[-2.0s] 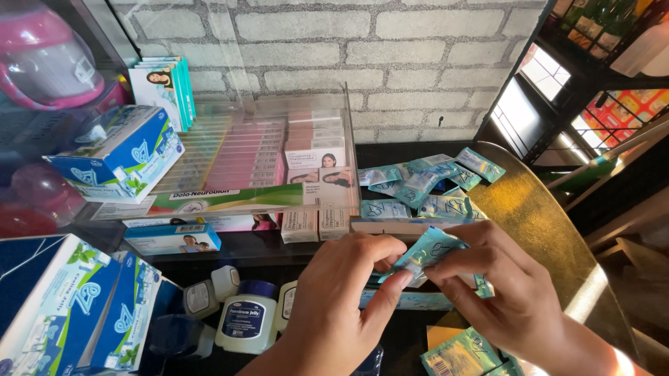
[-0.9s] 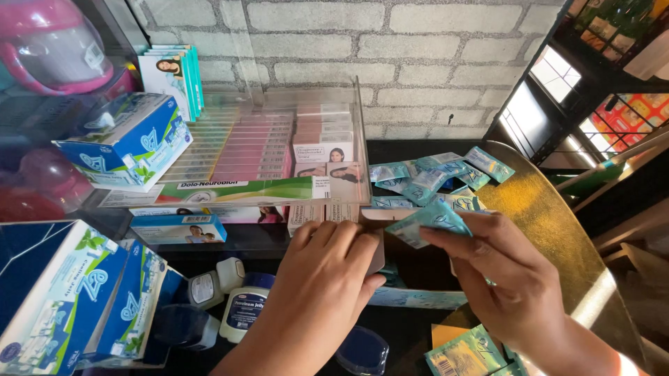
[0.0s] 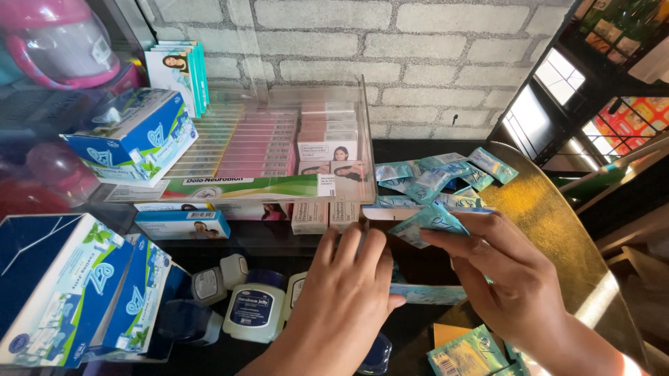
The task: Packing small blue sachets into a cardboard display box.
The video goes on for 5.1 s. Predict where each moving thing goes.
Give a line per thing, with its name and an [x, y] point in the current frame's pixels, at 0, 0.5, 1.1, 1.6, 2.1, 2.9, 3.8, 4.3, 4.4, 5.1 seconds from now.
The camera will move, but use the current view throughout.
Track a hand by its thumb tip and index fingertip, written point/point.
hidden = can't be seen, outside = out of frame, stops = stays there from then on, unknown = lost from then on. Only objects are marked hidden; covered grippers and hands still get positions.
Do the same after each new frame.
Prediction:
small blue sachet: [429, 225] [420, 232] [393, 247] [384, 253] hidden hidden [389, 259] stops
left hand: [401, 308]/[373, 263] [382, 288]/[372, 276] [380, 288]/[373, 276] [382, 293]/[372, 270] [392, 293]/[376, 265] [393, 294]/[376, 271] [458, 343]/[452, 326] [497, 360]/[501, 345] [494, 358]/[493, 340] [490, 362]/[482, 340]
right hand: [459, 256]/[434, 234] [451, 261]/[420, 241] [400, 305]/[394, 257] [399, 300]/[391, 263] [398, 304]/[393, 251] [407, 305]/[396, 259] [510, 326]/[480, 296] [519, 307]/[500, 280] [525, 308]/[506, 279] [521, 297]/[506, 253]

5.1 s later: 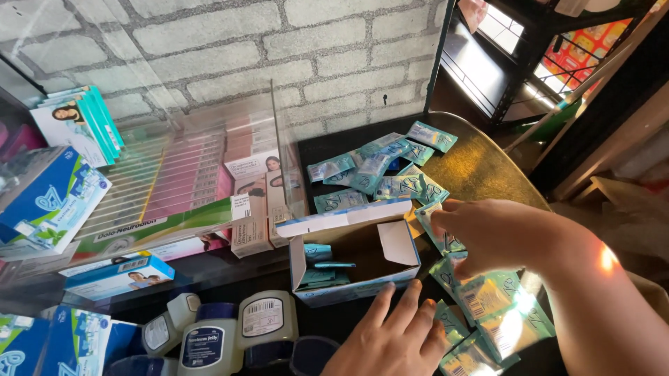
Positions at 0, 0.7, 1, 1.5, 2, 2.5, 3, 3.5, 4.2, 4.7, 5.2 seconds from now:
small blue sachet: [460, 274] [465, 281] [454, 278] [438, 285] [394, 291] [381, 321] [378, 316] [379, 306] [375, 301] [376, 296] [381, 290]
left hand: [438, 353]/[430, 331] [447, 345]/[450, 307] [444, 346]/[453, 312] [426, 348]/[429, 310] [403, 335]/[374, 280] [389, 331]/[373, 323] [384, 326]/[364, 322] [389, 335]/[371, 320] [381, 328]/[362, 316] [376, 324]/[357, 316] [374, 324]/[352, 321]
right hand: [459, 279]/[440, 236] [441, 287]/[425, 267] [432, 276]/[428, 265] [430, 280]/[421, 267] [404, 256]/[400, 247] [397, 297]/[396, 282] [384, 316]/[377, 292] [389, 304]/[386, 288] [384, 312]/[380, 286] [383, 315]/[378, 282] [392, 297]/[388, 279]

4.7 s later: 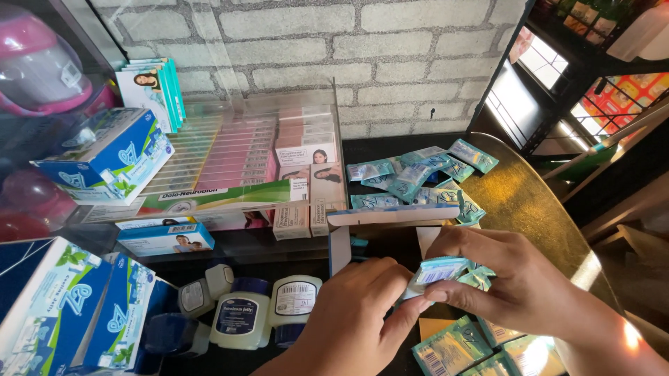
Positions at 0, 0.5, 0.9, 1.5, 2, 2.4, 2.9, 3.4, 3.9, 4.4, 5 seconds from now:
small blue sachet: [434, 276] [440, 271] [442, 272] [428, 257] [437, 261] [440, 258] [425, 268] [394, 258] [404, 248] [387, 242] [382, 241]
left hand: [422, 306]/[405, 296] [422, 305]/[400, 299] [428, 312]/[418, 284] [407, 281]/[405, 268] [414, 295]/[408, 280] [409, 290]/[400, 272] [403, 292]/[378, 239] [378, 270]/[361, 227] [373, 259]/[364, 232] [353, 259]/[357, 239] [386, 289]/[367, 269]
right hand: [433, 297]/[431, 267] [444, 283]/[442, 265] [456, 279]/[448, 261] [459, 256]/[452, 209] [461, 246]/[454, 206] [455, 267]/[445, 235] [466, 269]/[446, 268] [456, 284]/[427, 265] [435, 263]/[419, 260] [423, 271]/[396, 256] [415, 271]/[390, 253]

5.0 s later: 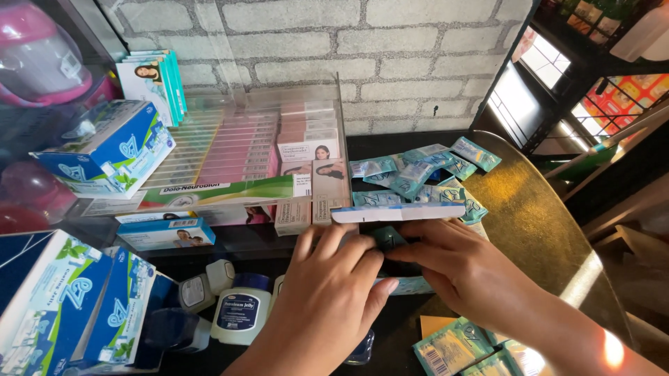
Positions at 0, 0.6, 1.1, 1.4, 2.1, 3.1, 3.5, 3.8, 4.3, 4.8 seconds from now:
left hand: [393, 288]/[374, 267] [385, 290]/[357, 273] [388, 296]/[365, 263] [391, 301]/[370, 266] [388, 294]/[371, 251] [384, 296]/[369, 247] [392, 304]/[373, 252] [388, 301]/[372, 246] [395, 302]/[384, 253] [430, 326]/[430, 267]
right hand: [421, 270]/[396, 252] [422, 264]/[404, 253] [423, 264]/[396, 247] [402, 270]/[393, 252] [400, 277]/[400, 251] [397, 290]/[391, 250] [397, 293]/[392, 251] [397, 290]/[396, 247] [410, 291]/[394, 251] [451, 290]/[441, 264]

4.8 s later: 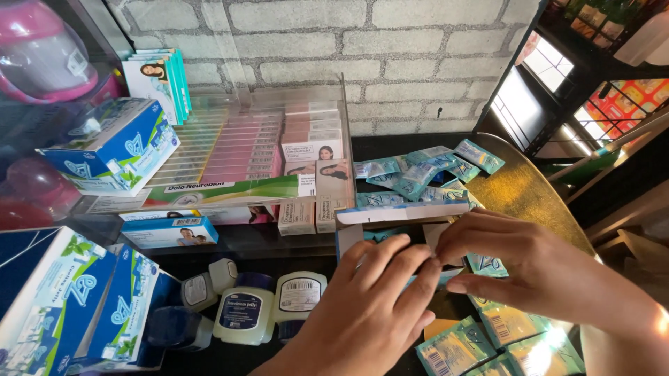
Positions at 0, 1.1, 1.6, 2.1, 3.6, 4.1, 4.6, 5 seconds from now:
small blue sachet: hidden [479, 243] [484, 236] [492, 221] [462, 255] [445, 270] stops
left hand: [432, 325]/[433, 266] [469, 332]/[470, 300] [469, 337]/[469, 303] [468, 345]/[471, 302] [438, 298]/[430, 247] [437, 300]/[430, 254] [429, 295]/[422, 272] [424, 293]/[418, 281]
right hand: [454, 290]/[444, 263] [477, 268]/[458, 219] [477, 250]/[468, 215] [477, 226]/[477, 213] [474, 231]/[475, 223] [460, 253]/[463, 242] [459, 262]/[459, 251] [453, 274]/[452, 260]

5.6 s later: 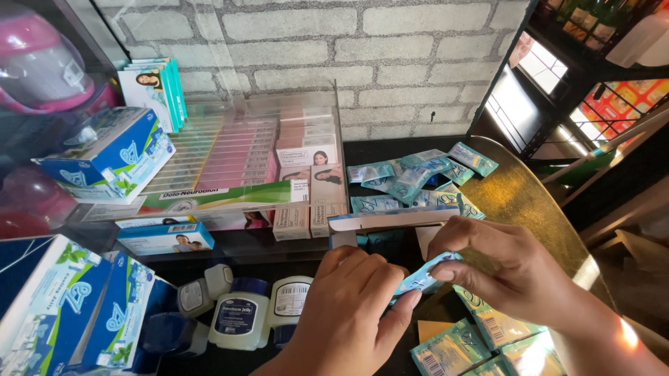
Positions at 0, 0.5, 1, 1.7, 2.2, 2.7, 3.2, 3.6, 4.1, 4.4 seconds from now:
small blue sachet: [424, 276] [422, 274] [426, 273] [424, 266] [437, 260] [419, 278] [400, 273] [398, 271] [417, 256] [420, 262]
left hand: [412, 299]/[397, 290] [410, 301]/[391, 289] [409, 298]/[392, 291] [405, 286]/[388, 279] [400, 282]/[372, 288] [412, 302]/[385, 279] [380, 278]/[371, 275] [390, 285]/[377, 278] [399, 299]/[381, 300] [397, 302]/[380, 300]
right hand: [438, 272]/[441, 260] [430, 285]/[429, 268] [430, 289]/[432, 266] [436, 277]/[435, 258] [451, 271]/[461, 251] [425, 289]/[434, 265] [416, 312]/[422, 280] [422, 293]/[428, 276] [439, 277]/[448, 253] [443, 271]/[449, 218]

